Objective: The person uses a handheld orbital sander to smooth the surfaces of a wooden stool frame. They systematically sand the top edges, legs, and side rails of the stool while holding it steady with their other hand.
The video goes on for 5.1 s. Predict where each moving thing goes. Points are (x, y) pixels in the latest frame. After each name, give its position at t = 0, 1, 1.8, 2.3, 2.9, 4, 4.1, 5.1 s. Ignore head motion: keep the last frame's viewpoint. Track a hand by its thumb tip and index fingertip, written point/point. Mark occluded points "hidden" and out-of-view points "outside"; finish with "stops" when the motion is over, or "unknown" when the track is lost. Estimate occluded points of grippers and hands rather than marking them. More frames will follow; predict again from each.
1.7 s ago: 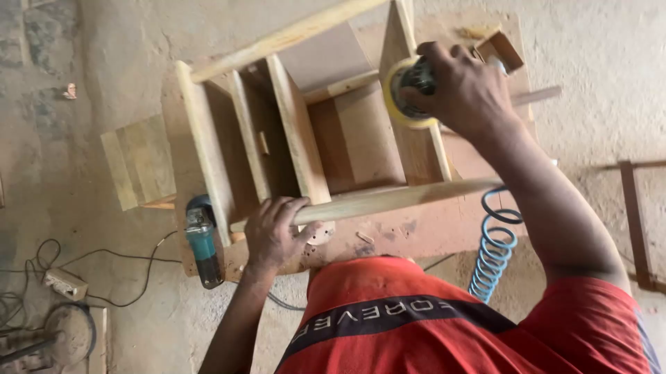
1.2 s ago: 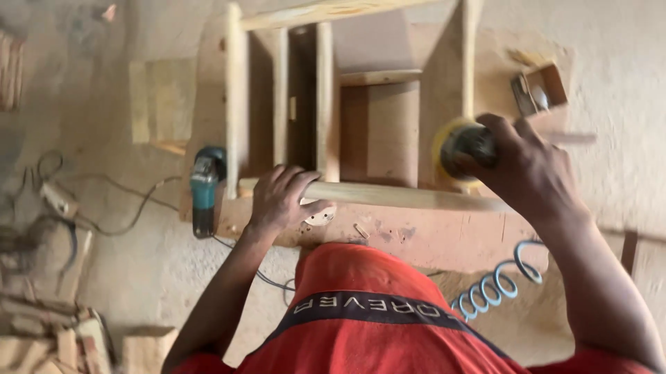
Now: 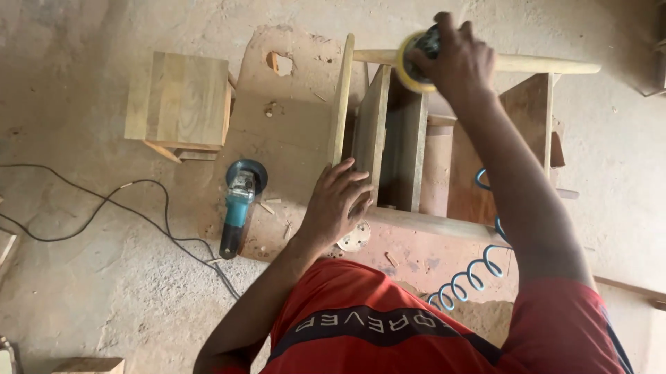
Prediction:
orbital sander with yellow pad: (421, 58) (454, 56) (437, 68) (441, 53) (455, 49) (500, 67) (444, 59) hidden
wooden stool frame with shelves: (442, 145) (423, 135) (437, 157) (444, 150) (444, 147) (438, 156) (434, 161) (446, 156)
left hand: (370, 204)/(369, 185) (366, 202)/(366, 190) (376, 216)/(376, 206) (380, 212)/(378, 200) (377, 206)/(380, 195) (367, 212)/(370, 203) (365, 211)/(366, 204) (365, 206)/(369, 199)
right hand: (412, 56)/(440, 22) (446, 43)/(479, 20) (424, 61)/(454, 40) (428, 51)/(464, 26) (441, 56)/(477, 23) (493, 54)/(536, 30) (435, 52)/(465, 22) unknown

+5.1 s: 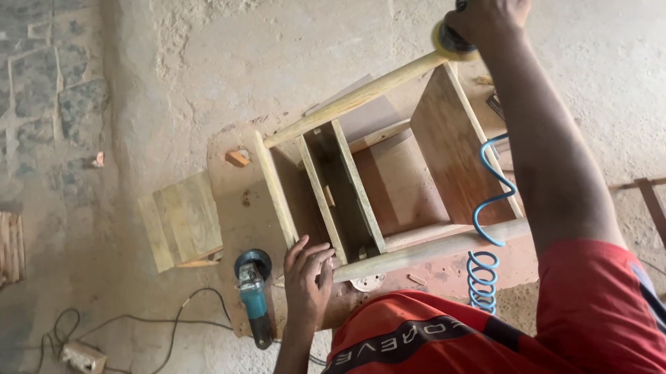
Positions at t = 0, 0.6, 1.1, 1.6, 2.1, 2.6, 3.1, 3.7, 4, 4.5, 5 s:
orbital sander with yellow pad: hidden (302, 113) (321, 102) (292, 128) (358, 101) (461, 43) (350, 99) (436, 60) (460, 51) (386, 81) (313, 106)
wooden stool frame with shelves: (380, 179) (382, 178) (384, 177) (392, 180) (394, 185) (386, 177) (386, 182) (386, 180) (387, 177) (390, 186) (381, 180)

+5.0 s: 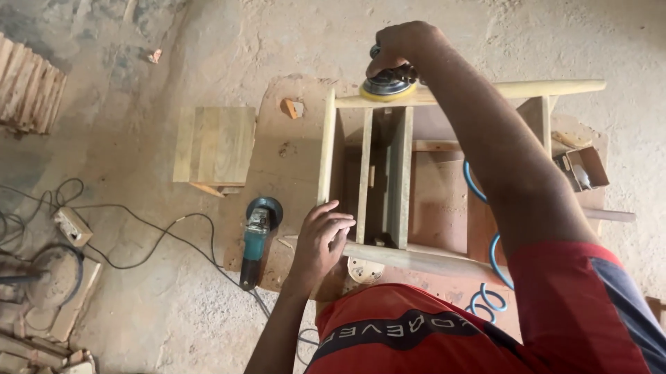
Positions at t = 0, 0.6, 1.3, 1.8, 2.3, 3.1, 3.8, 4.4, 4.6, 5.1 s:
orbital sander with yellow pad: (389, 79) (354, 95) (406, 89) (445, 85) (491, 93) (448, 99) (461, 84) (491, 67) (476, 69) (438, 73)
right hand: (372, 78)/(384, 52) (347, 94)/(361, 63) unknown

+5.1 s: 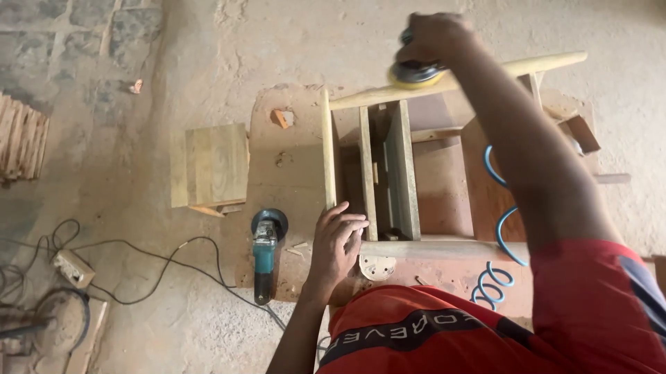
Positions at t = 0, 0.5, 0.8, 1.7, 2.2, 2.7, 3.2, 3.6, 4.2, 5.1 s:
orbital sander with yellow pad: (416, 66) (351, 92) (404, 80) outside outside outside outside (577, 172) (403, 200) (393, 185)
wooden stool frame with shelves: (429, 168) (427, 172) (424, 175) (424, 178) (442, 206) (476, 184) (427, 144) (413, 142) (403, 149) (412, 150)
left hand: (358, 229)/(362, 223) (356, 228)/(360, 223) (351, 232)/(355, 225) (419, 108)/(404, 81) (434, 136)/(418, 122) (460, 142)/(444, 121) (444, 207)/(443, 197) (431, 224)/(439, 194) (345, 194)/(318, 161) (341, 191)/(322, 163)
right hand: (401, 60)/(417, 30) (338, 92)/(347, 59) (392, 81)/(408, 46) outside unknown

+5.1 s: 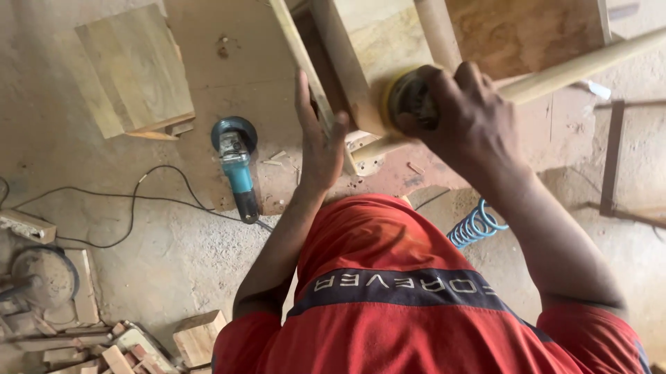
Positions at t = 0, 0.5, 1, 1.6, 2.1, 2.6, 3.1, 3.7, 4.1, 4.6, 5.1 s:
orbital sander with yellow pad: (413, 101) (357, 56) (265, 5) (288, 34) outside (303, 101) (300, 97) (315, 114) (315, 104) (290, 67) outside
wooden stool frame with shelves: (437, 42) (425, 15) outside (436, 3) outside outside (419, 3) (430, 2) (424, 7) outside (465, 7)
left hand: (342, 121)/(300, 77) (377, 171)/(325, 119) (335, 146)/(321, 131) (369, 159)/(337, 120) (361, 146)/(336, 111) (364, 143)/(354, 116) (360, 145)/(342, 113) (364, 140)/(363, 135) (360, 138)/(351, 115) (366, 131)/(362, 121) (384, 153)/(359, 123)
right hand: (404, 122)/(435, 74) (355, 72)/(366, 15) (259, 5)/outside (285, 48)/outside outside (307, 123)/(308, 67) (295, 112)/(302, 60) (316, 135)/(321, 83) (314, 120)/(322, 69) (283, 72)/(285, 22) outside

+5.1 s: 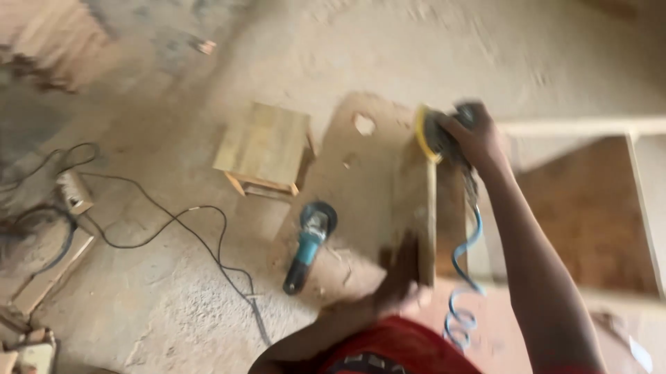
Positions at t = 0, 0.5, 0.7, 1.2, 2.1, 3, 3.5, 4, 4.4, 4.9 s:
orbital sander with yellow pad: (442, 133) (430, 139) (433, 149) (432, 182) (435, 123) (440, 195) (424, 225) (447, 173) (461, 123) (438, 150)
wooden stool frame with shelves: (520, 208) (515, 223) (511, 224) (520, 189) (519, 189) (521, 200) (514, 194) (519, 188) stops
left hand: (423, 277)/(417, 244) (426, 293)/(418, 258) (428, 295)/(419, 257) (434, 288)/(426, 250) (430, 265)/(426, 234) (429, 265)/(425, 231) (425, 270)/(428, 255) (430, 266)/(420, 224) (433, 264)/(423, 229) (430, 266)/(423, 230)
right hand: (442, 116)/(459, 103) (434, 127)/(454, 115) (429, 139)/(455, 127) (431, 181)/(455, 159) (429, 117)/(455, 97) (438, 199)/(463, 179) (422, 233)/(447, 208) (449, 166)/(465, 156) (467, 106)/(470, 105) (442, 142)/(464, 130)

